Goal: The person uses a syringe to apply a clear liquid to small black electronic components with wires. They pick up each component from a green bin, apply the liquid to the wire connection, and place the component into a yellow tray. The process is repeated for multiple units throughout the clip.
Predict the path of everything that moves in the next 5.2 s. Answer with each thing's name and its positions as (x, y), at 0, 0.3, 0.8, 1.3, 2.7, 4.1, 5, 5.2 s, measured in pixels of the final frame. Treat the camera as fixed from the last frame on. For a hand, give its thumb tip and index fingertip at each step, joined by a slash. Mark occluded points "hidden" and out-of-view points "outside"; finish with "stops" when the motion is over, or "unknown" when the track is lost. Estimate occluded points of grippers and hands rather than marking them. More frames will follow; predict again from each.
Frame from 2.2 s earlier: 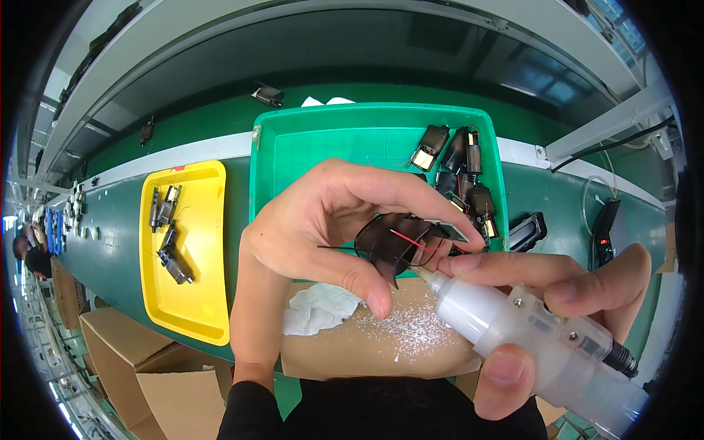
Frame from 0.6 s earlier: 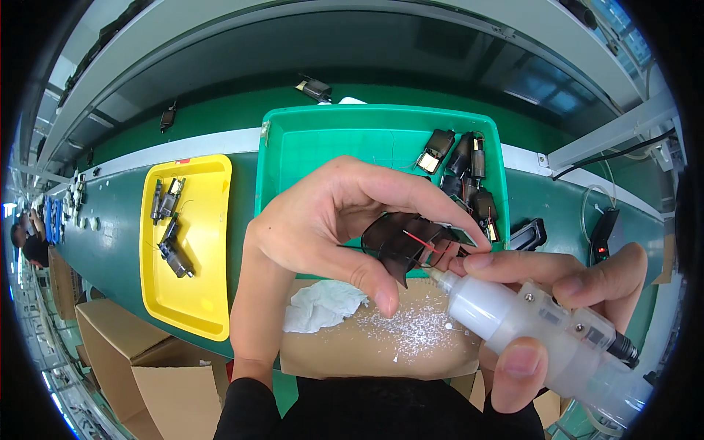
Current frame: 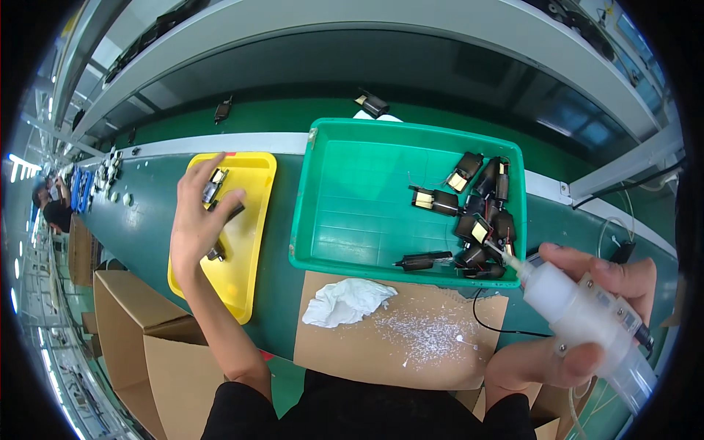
translucent glue syringe: (583, 321) (601, 309) (603, 314) (577, 324) (542, 316) (538, 318) (590, 331) (594, 332)
black wired component: (373, 104) (387, 100) (389, 52) (438, 176) (441, 237) (435, 241) (228, 249) (204, 249)
black wired component: (223, 110) (223, 110) (223, 110) (223, 110) (223, 110) (223, 110) (223, 110) (310, 94)
left hand: (246, 192)/(235, 156) (369, 104)/(384, 92) (362, 66)/(372, 55) (406, 134)/(476, 135) (419, 257)/(482, 221) (408, 260)/(479, 229) (238, 162)/(229, 142) (316, 97)/(297, 89)
right hand: (586, 359)/(603, 265) (603, 314)/(615, 252) (613, 307)/(610, 252) (587, 313)/(597, 255) (524, 304)/(558, 254) (535, 309)/(560, 264) (617, 321)/(613, 262) (615, 312)/(609, 257)

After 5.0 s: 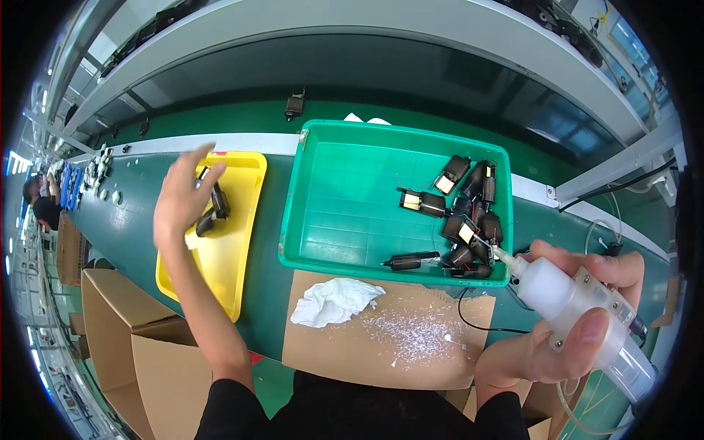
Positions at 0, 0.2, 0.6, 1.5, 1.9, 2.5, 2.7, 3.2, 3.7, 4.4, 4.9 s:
translucent glue syringe: (577, 317) (581, 317) (578, 314) (554, 314) (537, 318) (523, 321) (521, 325) (514, 323) (513, 329) stops
black wired component: (214, 249) (189, 249) stops
black wired component: (295, 104) (297, 97) (304, 101) (425, 221) (431, 231) (417, 235) (418, 235) (413, 235) (407, 240) (405, 241) (388, 240)
left hand: (225, 162)/(217, 143) (303, 100)/(284, 92) (310, 107)/(297, 101) (402, 211)/(455, 192) (402, 241)/(453, 209) (404, 260)/(453, 208) (401, 267)/(454, 211) (391, 282)/(451, 223) (385, 299)/(448, 235) (384, 299)/(446, 238) (375, 280)/(440, 225)
right hand: (604, 304)/(596, 251) (601, 294)/(592, 247) (593, 292)/(585, 255) (543, 312)/(564, 258) (506, 317)/(546, 259) (496, 326)/(536, 257) (498, 334)/(536, 265) (499, 346)/(537, 271) (503, 354)/(540, 278) (512, 355)/(544, 280) (526, 351)/(548, 275)

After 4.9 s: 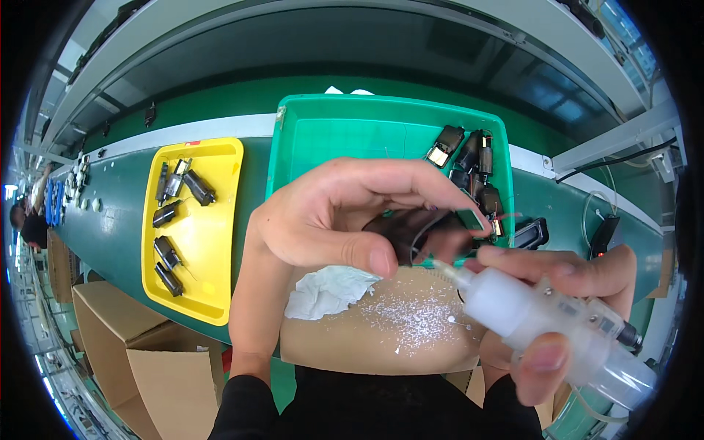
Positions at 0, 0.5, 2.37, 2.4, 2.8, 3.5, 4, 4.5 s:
translucent glue syringe: (550, 328) (596, 319) (564, 298) (563, 298) (560, 301) (554, 308) (557, 315) (550, 323)
black wired component: (407, 232) hidden (194, 244) stops
black wired component: (426, 175) (426, 175) (431, 207) (431, 207) (433, 209) (443, 206) (443, 215) (437, 221)
left hand: (386, 279)/(453, 204) (250, 174)/(251, 138) (428, 191)/(470, 174) (429, 195)/(471, 175) (435, 199)/(473, 179) (433, 211)/(463, 174) (431, 224)/(464, 182) (425, 234)/(469, 185)
right hand: (570, 358)/(578, 262) (618, 316)/(618, 252) (565, 285)/(579, 229) (562, 287)/(579, 230) (532, 314)/(577, 238) (532, 304)/(565, 237) (542, 305)/(560, 234) (549, 270)/(514, 254)

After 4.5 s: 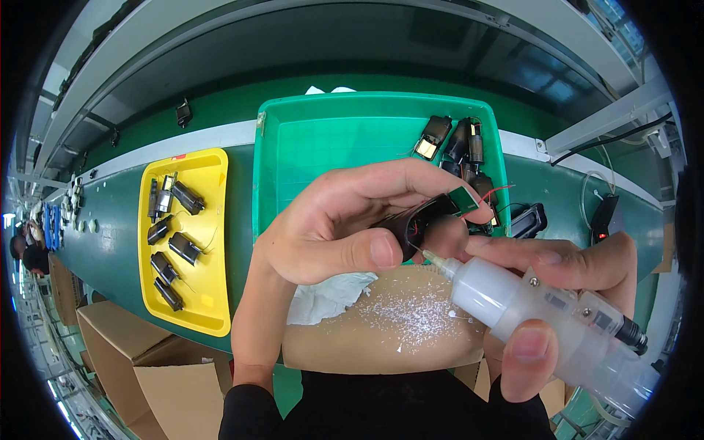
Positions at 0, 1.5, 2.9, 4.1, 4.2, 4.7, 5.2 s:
translucent glue syringe: (547, 327) (619, 301) (560, 304) (526, 318) (525, 319) (527, 323) (528, 330)
black wired component: (411, 228) (179, 229) stops
black wired component: (432, 136) (432, 136) (395, 197) (400, 220) (398, 222) (398, 229) (391, 236)
left hand: (388, 251)/(450, 182) (418, 149)/(401, 134) (356, 186)/(431, 144) (393, 265)/(426, 179) (394, 268)/(425, 183) (388, 277)/(423, 187) (376, 288)/(425, 198)
right hand: (543, 270)/(505, 252) (643, 289)/(629, 216) (560, 294)/(573, 228) (473, 335)/(533, 241) (468, 334)/(531, 243) (460, 351)/(519, 255) (479, 340)/(538, 240)

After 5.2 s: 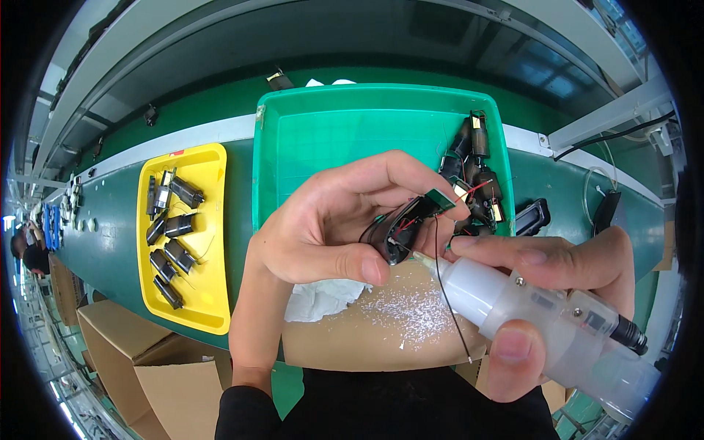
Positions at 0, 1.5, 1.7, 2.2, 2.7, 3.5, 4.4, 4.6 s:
translucent glue syringe: (541, 330) (610, 302) (620, 290) (624, 299) (616, 313) (557, 316) (551, 325) (550, 324)
black wired component: (398, 231) hidden hidden hidden (199, 238) stops
black wired component: (279, 81) (279, 81) (325, 68) (292, 20) (392, 114) (425, 215) (419, 226) (419, 227)
left hand: (384, 287)/(432, 191) (245, 118)/(254, 88) (308, 78)/(327, 65) (268, 40)/(271, 26) (331, 83)/(407, 68) (404, 237)/(460, 171) (410, 268)/(452, 180) (409, 270)/(453, 181)
right hand: (491, 340)/(551, 236) (620, 281)/(612, 226) (623, 273)/(615, 223) (632, 284)/(622, 224) (635, 293)/(623, 230) (544, 270)/(560, 237) (516, 334)/(570, 242) (517, 335)/(572, 244)

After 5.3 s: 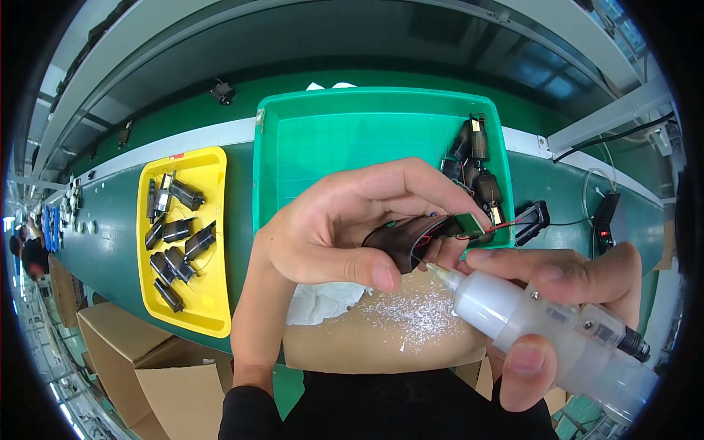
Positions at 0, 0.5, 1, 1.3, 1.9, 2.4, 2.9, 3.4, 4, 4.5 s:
translucent glue syringe: (548, 338) (549, 340) (553, 357) (596, 332) (609, 306) (589, 334) (543, 350) (529, 344) (528, 348) (525, 357)
black wired component: (408, 240) (402, 242) (383, 236) (188, 236) (192, 245) (196, 252) stops
black wired component: (222, 92) (222, 92) (222, 92) (222, 92) (248, 64) (361, 168) (400, 235) (394, 242) (389, 246) (384, 249)
left hand: (393, 302)/(452, 199) (387, 308)/(458, 202) (389, 290)/(434, 191) (203, 234)/(197, 194) (269, 68)/(253, 71) (320, 145)/(395, 115) (358, 307)/(436, 202) (368, 316)/(427, 196) (364, 326)/(427, 211) (363, 330)/(431, 215)
right hand: (505, 343)/(557, 256) (520, 323)/(550, 253) (552, 358)/(576, 264) (608, 342)/(613, 251) (621, 288)/(617, 226) (600, 327)/(604, 251) (488, 366)/(555, 266) (506, 316)/(514, 238) (530, 278)/(488, 239) (489, 360)/(532, 259)

